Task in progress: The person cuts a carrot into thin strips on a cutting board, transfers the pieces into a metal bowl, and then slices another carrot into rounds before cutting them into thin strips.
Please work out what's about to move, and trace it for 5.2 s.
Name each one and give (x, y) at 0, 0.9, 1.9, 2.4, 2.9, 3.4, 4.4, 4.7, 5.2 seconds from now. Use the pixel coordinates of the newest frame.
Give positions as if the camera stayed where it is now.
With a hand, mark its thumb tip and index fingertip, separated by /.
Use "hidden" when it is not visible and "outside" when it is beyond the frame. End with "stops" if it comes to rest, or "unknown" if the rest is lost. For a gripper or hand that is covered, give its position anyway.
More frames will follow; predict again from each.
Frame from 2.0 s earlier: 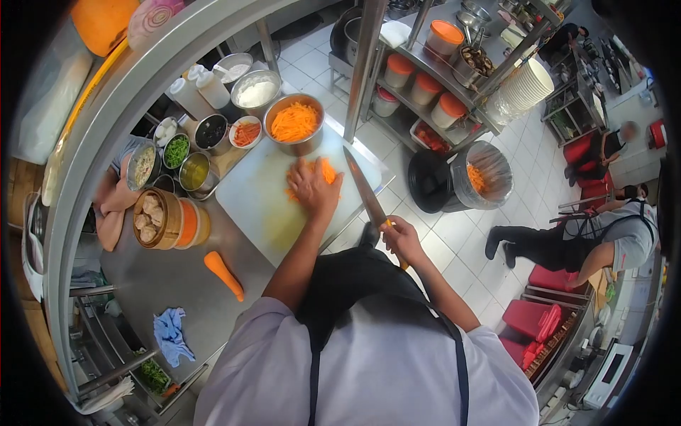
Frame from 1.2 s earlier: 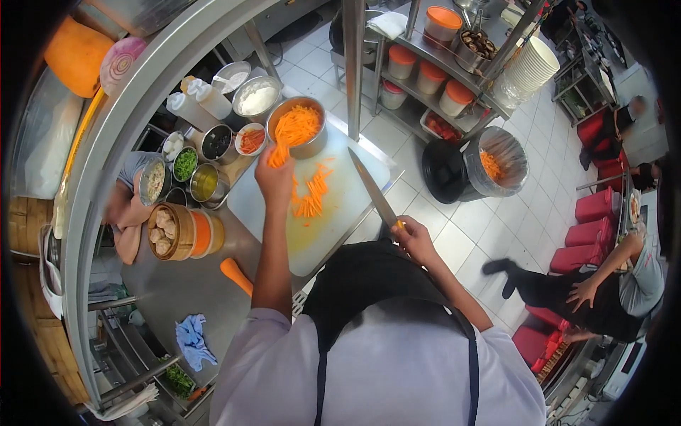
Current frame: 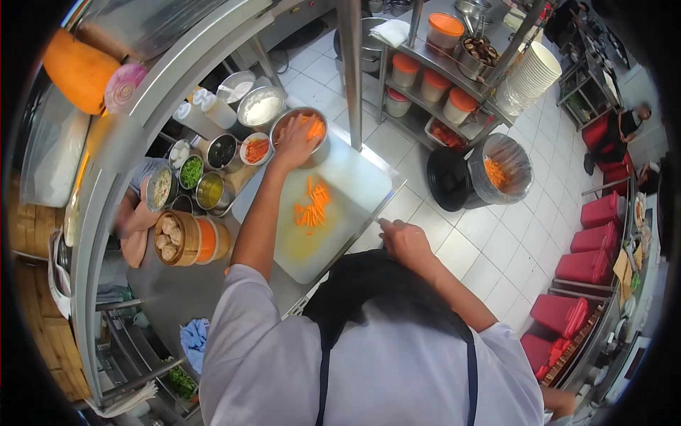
chef's knife with yellow handle: (375, 218) (361, 212) (336, 201) (340, 160) (351, 166) (350, 176) (366, 205) (339, 224) (334, 233)
bunch of carrot strips: (314, 204) (307, 216) (291, 169) (294, 135) hidden hidden hidden hidden hidden
few small carrot scraps: hidden hidden (304, 218) (304, 218) (304, 218) (304, 218) (304, 218) (304, 218) (306, 233)
left hand: (316, 135)/(311, 115) (304, 220)/(298, 205) (299, 167)/(286, 157) (296, 145)/(289, 133) (298, 144)/(292, 127) (305, 169)/(330, 147) (279, 206)/(274, 192) (279, 237)/(277, 222) (290, 243)/(282, 230)
right hand: (383, 237)/(386, 227) (387, 242)/(387, 231) (358, 222)/(355, 212) (361, 184)/(362, 174) (373, 193)/(369, 184) (368, 189)/(361, 186) (389, 232)/(386, 216) (380, 248)/(376, 236) (380, 245)/(373, 235)

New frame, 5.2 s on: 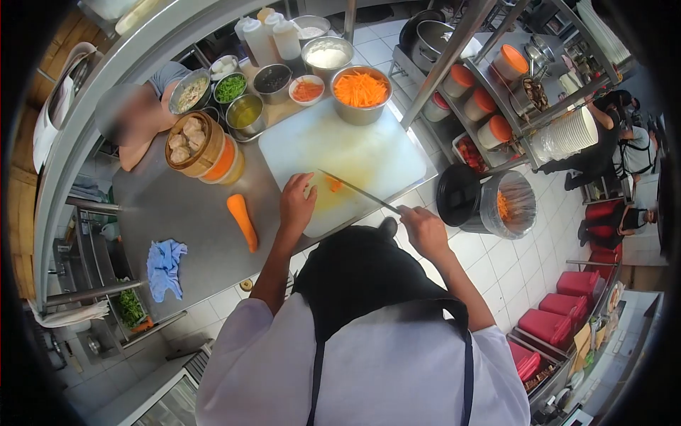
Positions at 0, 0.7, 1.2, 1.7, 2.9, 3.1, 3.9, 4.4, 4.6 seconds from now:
chef's knife with yellow handle: (366, 194) (362, 207) (414, 142) (419, 150) (362, 198) (377, 195) (366, 202) (368, 201) (372, 200)
peeled carrot: (244, 220) (244, 220) (244, 220) (244, 220) (260, 203) (299, 185) (320, 178) (329, 174) (330, 183)
few small carrot scraps: (334, 185) (334, 180) (351, 80) hidden hidden hidden hidden hidden hidden
left hand: (315, 190)/(311, 174) (336, 183)/(337, 177) (352, 85)/(353, 81) (360, 79)/(363, 79) (247, 194)/(243, 195) (287, 182)/(281, 183) (329, 178)/(338, 167) (331, 177)/(330, 163) (330, 176)/(325, 162)
right hand: (406, 221)/(403, 209) (391, 226)/(386, 222) (439, 179)/(439, 168) (440, 186)/(434, 179) (389, 232)/(387, 224) (393, 237)/(397, 229) (389, 243)/(395, 238) stops

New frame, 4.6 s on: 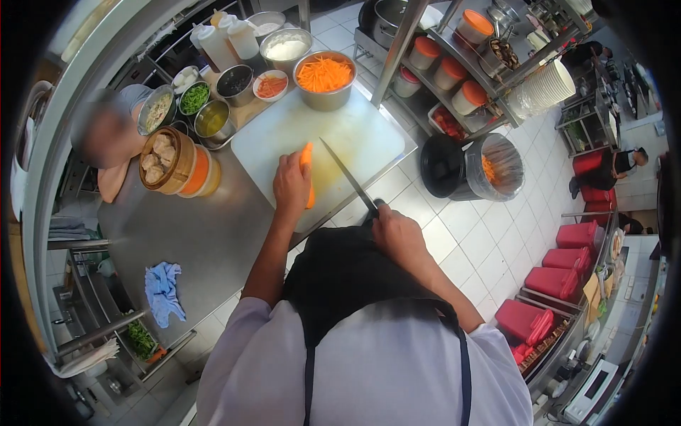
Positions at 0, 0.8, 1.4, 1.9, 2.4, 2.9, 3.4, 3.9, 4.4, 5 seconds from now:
chef's knife with yellow handle: (353, 183) (367, 192) (367, 185) (368, 183) (369, 187) (369, 187) (371, 190) (371, 190) (367, 180) (343, 178)
peeled carrot: (308, 174) (319, 166) (327, 169) (329, 169) (332, 170) (324, 174) (326, 174) (329, 170) (316, 159) (315, 163)
left hand: (307, 166)/(299, 153) (309, 173)/(310, 151) (315, 172)/(317, 150) (315, 174)/(320, 153) (318, 174)/(319, 157) (310, 180)/(304, 169) (309, 179)/(307, 166) (314, 172)/(319, 151) (313, 165)/(312, 150) (315, 165)/(311, 146)
right hand: (376, 222)/(385, 219) (389, 235)/(389, 224) (382, 226)/(387, 217) (388, 226)/(388, 217) (388, 229)/(389, 221) (390, 228)/(389, 223) (392, 231)/(391, 226) (392, 231)/(391, 226) (388, 222)/(394, 217) (368, 222)/(374, 215)

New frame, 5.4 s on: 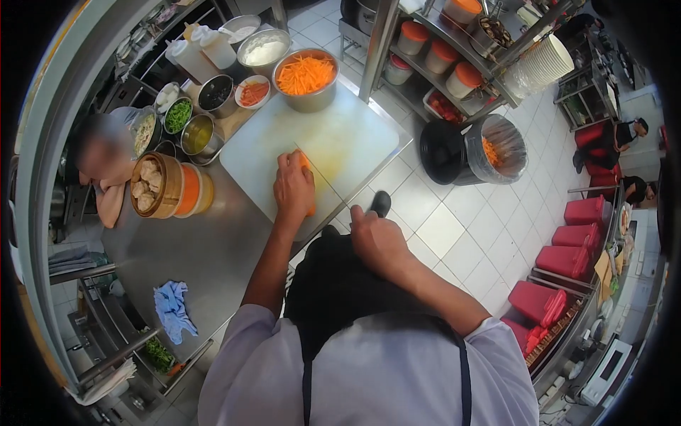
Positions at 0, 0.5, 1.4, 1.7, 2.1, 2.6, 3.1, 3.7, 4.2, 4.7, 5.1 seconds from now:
chef's knife with yellow handle: (329, 183) (327, 184) (317, 170) (320, 174) (306, 158) (317, 173) (307, 162) (303, 153) (301, 156) (304, 156) (304, 150)
left hand: (305, 169)/(297, 152) (305, 168)/(296, 153) (304, 167)/(295, 154) (304, 167)/(295, 154) (305, 169)/(296, 156) (303, 169)/(295, 157) (304, 169)/(294, 157) (303, 169)/(294, 157) (306, 170)/(299, 153) (309, 170)/(304, 149) (302, 162)/(287, 141)
right hand: (361, 230)/(363, 221) (364, 231)/(364, 221) (351, 211)/(354, 203) (355, 217)/(357, 209) (332, 193)/(337, 186) (352, 213)/(354, 205) (339, 202)/(342, 195) (334, 189)/(338, 184) (333, 187)/(334, 180) (338, 189)/(340, 183) (335, 183)/(338, 178)

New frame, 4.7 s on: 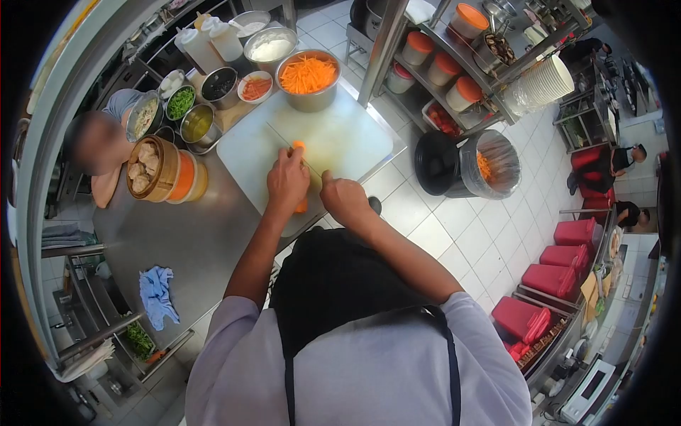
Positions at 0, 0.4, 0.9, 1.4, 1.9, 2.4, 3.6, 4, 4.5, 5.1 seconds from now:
chef's knife with yellow handle: (299, 153) (299, 148) (303, 148) (311, 168) (314, 173) (295, 154) (304, 153) (310, 170) (305, 166) (294, 154)
left hand: (302, 168)/(299, 147) (297, 160)/(284, 137) (289, 150)/(288, 136) (300, 171)/(292, 156) (299, 171)/(292, 156) (298, 173)/(291, 156) (296, 168)/(286, 154) (297, 168)/(289, 156) (298, 169)/(291, 159) (298, 167)/(289, 149)
right hand: (329, 189)/(331, 183) (326, 182)/(330, 178) (326, 181)/(331, 176) (343, 206)/(348, 202) (343, 213)/(348, 206) (322, 189)/(327, 184) (332, 192)/(337, 188) (337, 207)/(345, 202) (335, 203)/(339, 197) (321, 187)/(325, 183)

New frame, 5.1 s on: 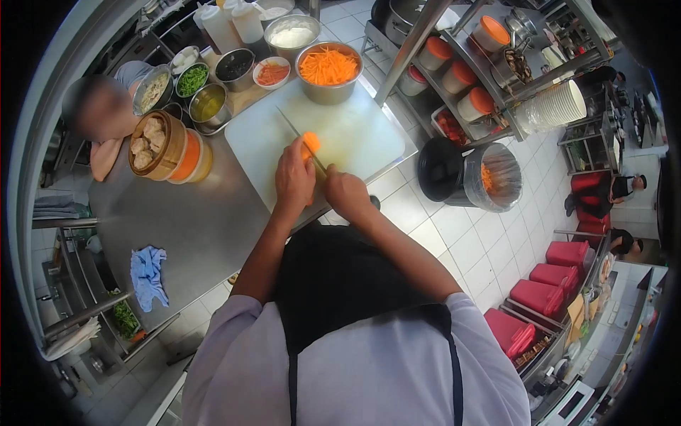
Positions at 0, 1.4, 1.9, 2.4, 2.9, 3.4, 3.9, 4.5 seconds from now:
chef's knife with yellow handle: (306, 146) (307, 145) (319, 164) (311, 155) (304, 146) (310, 144) (316, 163) (307, 151)
left hand: (310, 159)/(302, 140) (307, 161)/(301, 152) (306, 160)/(301, 152) (306, 160)/(300, 153) (308, 160)/(303, 147) (305, 159)/(298, 152) stops
right hand: (330, 182)/(334, 178) (328, 183)/(335, 180) (344, 204)/(349, 201) (336, 193)/(341, 190) (328, 183)/(332, 180) (332, 185)/(338, 181) (341, 205)/(348, 201) (327, 186)/(334, 184)

